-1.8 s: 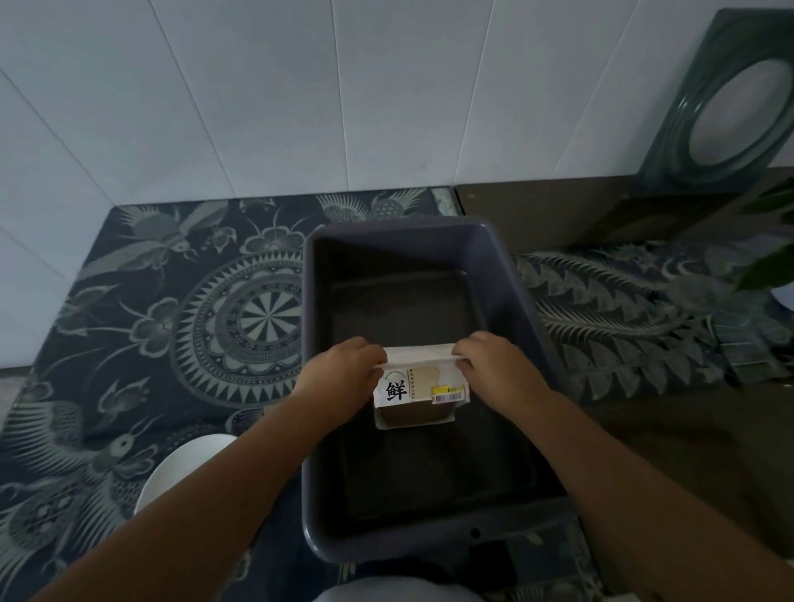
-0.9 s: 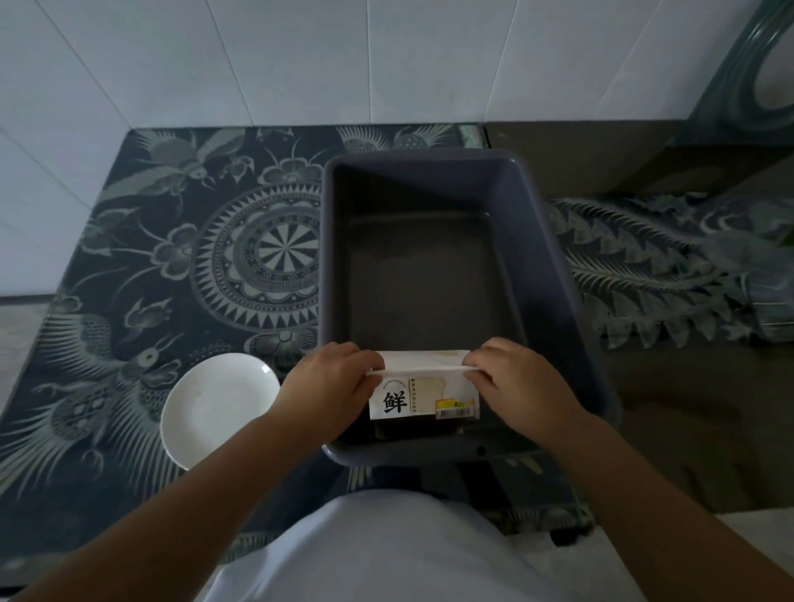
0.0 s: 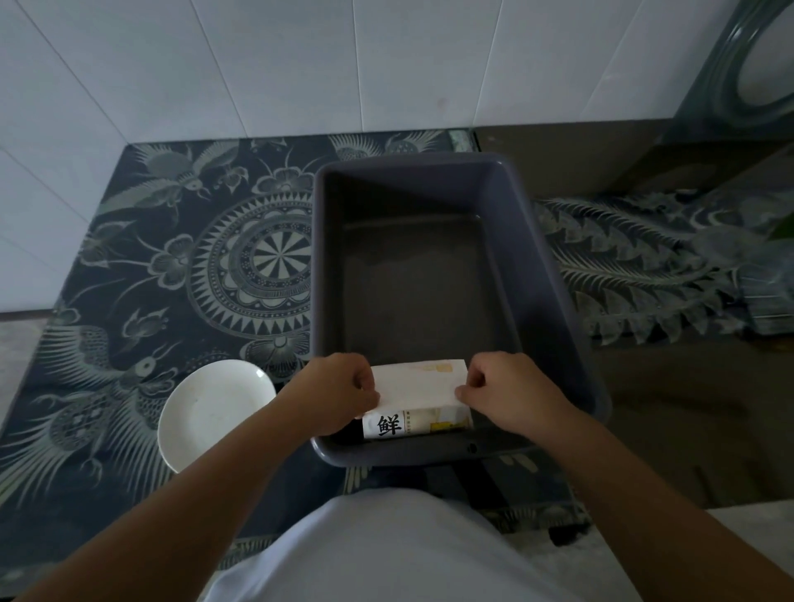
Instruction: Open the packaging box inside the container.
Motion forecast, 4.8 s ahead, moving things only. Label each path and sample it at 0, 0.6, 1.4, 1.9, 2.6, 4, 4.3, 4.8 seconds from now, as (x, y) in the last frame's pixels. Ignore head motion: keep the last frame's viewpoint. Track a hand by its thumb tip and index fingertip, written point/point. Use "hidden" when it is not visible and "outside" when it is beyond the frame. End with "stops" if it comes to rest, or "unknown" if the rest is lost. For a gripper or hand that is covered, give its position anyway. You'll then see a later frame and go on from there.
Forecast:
white paper bread bag: (417, 400) (416, 398) (415, 389) (416, 386) (420, 371) (420, 378) stops
left hand: (375, 395)/(368, 395) (343, 391)/(352, 385) (351, 382)/(367, 366) (372, 365)/(371, 349) (382, 335)/(377, 339) (376, 352)/(391, 333) (373, 357)/(395, 334) (375, 365)/(388, 344)
right hand: (457, 389)/(470, 392) (481, 375)/(472, 365) (473, 374)/(464, 364) (458, 371)/(461, 362) (457, 346)/(454, 335) (464, 351)/(462, 346) (463, 345)/(459, 340) (462, 365)/(456, 346)

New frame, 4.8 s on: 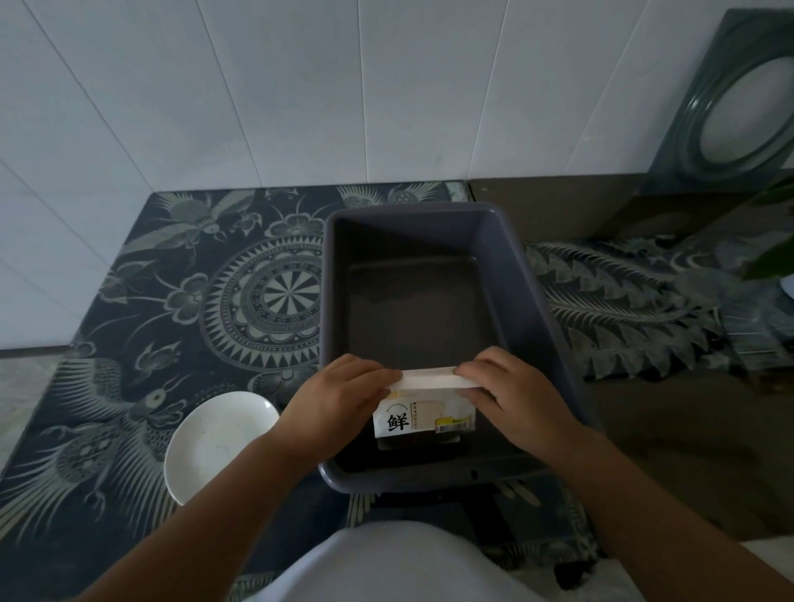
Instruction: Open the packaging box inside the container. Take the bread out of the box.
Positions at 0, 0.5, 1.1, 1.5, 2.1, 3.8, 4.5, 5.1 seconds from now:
white paper bread bag: (424, 406) (423, 401) (426, 406) (426, 407) (419, 393) (418, 376) (421, 378) (422, 382)
left hand: (382, 391)/(394, 370) (383, 359)/(402, 353) (389, 382)/(415, 364) (409, 387)/(417, 379) (401, 425)/(413, 386) (399, 425)/(386, 410) (367, 423)/(386, 402) (367, 406)/(399, 377)
right hand: (462, 392)/(456, 374) (460, 362)/(458, 368) (458, 365)/(459, 375) (442, 368)/(454, 373) (435, 349)/(447, 360) (422, 399)/(460, 394) (441, 427)/(434, 372) (408, 404)/(409, 398)

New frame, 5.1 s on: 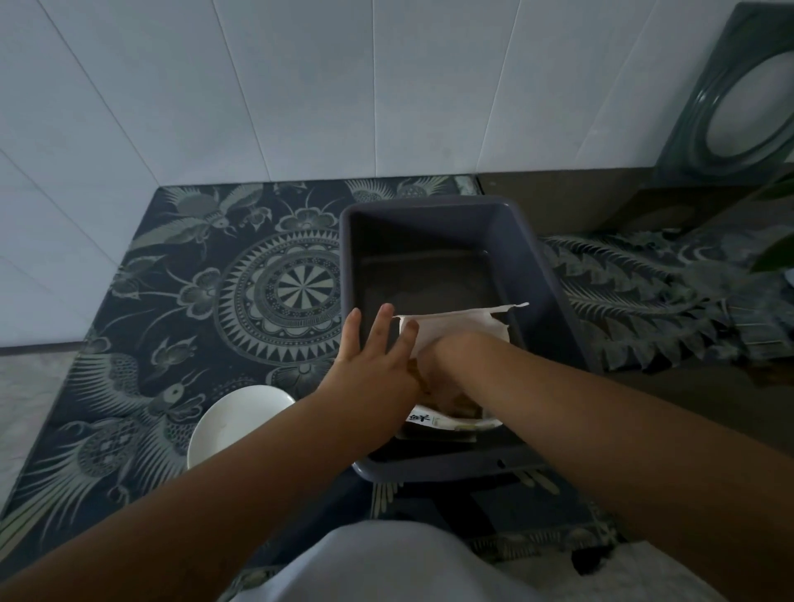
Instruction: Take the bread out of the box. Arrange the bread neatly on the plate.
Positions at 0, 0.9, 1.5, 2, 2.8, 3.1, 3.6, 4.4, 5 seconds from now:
white paper bread bag: (454, 372) (456, 381) (461, 379) (475, 383) (457, 398) stops
stack of bread slices: (452, 402) hidden hidden (446, 369) (483, 323) (504, 273) (341, 291) (1, 403) (155, 404)
left hand: (399, 397)/(428, 368) (402, 401)/(422, 350) (445, 389)/(430, 317) (448, 395)/(429, 304) (471, 381)/(453, 284) (460, 315)/(444, 256) (380, 328)/(377, 280) (132, 375)/(180, 373) (202, 403)/(218, 404)
right hand: (433, 395)/(433, 389) (418, 366)/(418, 363) (420, 375)/(421, 355) (444, 366)/(438, 345) (450, 342)/(446, 285) (436, 297)/(417, 224) (458, 291)/(455, 242) (174, 402)/(216, 352) (234, 425)/(269, 396)

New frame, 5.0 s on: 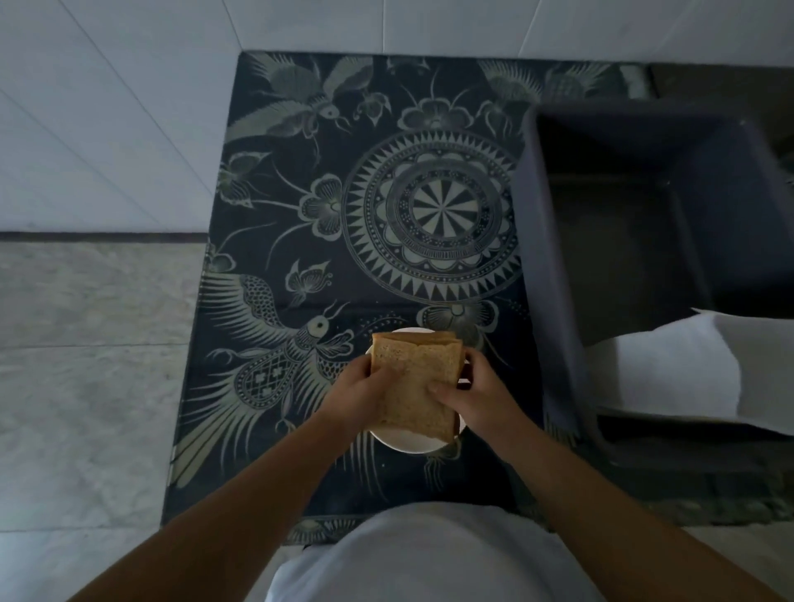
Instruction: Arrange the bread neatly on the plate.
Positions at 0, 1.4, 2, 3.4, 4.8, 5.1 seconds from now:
stack of bread slices: (416, 385) (416, 359) (417, 362) (416, 371) (415, 391) (416, 394)
left hand: (404, 361)/(405, 358) (407, 349)/(384, 333) (409, 364)/(392, 350) (406, 392)/(381, 361) (402, 435)/(393, 406) (405, 441)/(396, 408)
right hand: (425, 382)/(445, 348) (416, 356)/(442, 331) (422, 365)/(444, 340) (419, 389)/(438, 363) (423, 433)/(434, 405) (422, 434)/(435, 406)

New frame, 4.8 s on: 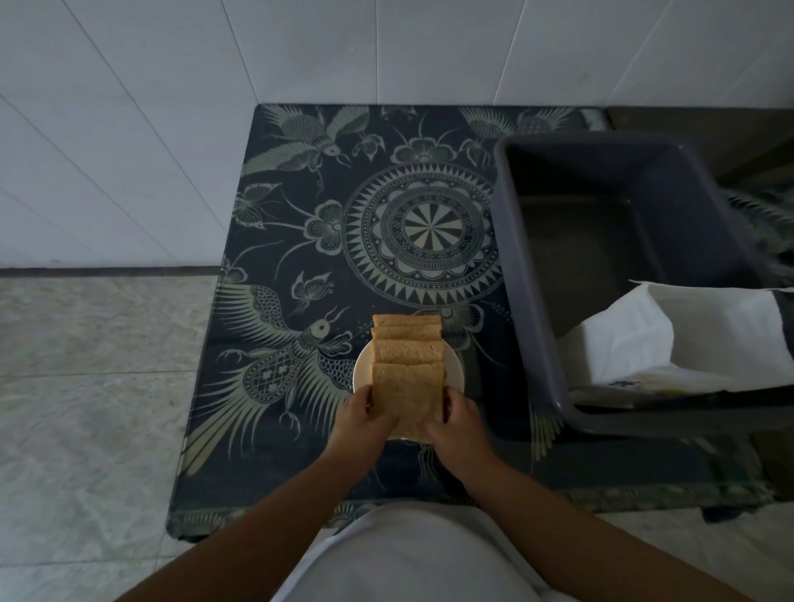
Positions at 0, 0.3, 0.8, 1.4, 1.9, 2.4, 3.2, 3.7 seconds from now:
small white plate: (408, 385) (408, 385) (408, 385) (408, 385) (408, 385) (408, 385) (405, 384) (400, 370)
left hand: (395, 414)/(388, 392) (398, 417)/(390, 394) (381, 389)/(385, 376) (396, 384)/(392, 350) (404, 393)/(394, 354) (377, 396)/(375, 367) (349, 394)/(352, 385) (347, 391)/(352, 390)
right hand: (414, 413)/(425, 391) (413, 414)/(426, 393) (423, 384)/(436, 367) (415, 378)/(422, 358) (410, 385)/(421, 362) (432, 375)/(430, 366) (464, 385)/(464, 386) (452, 373)/(449, 380)

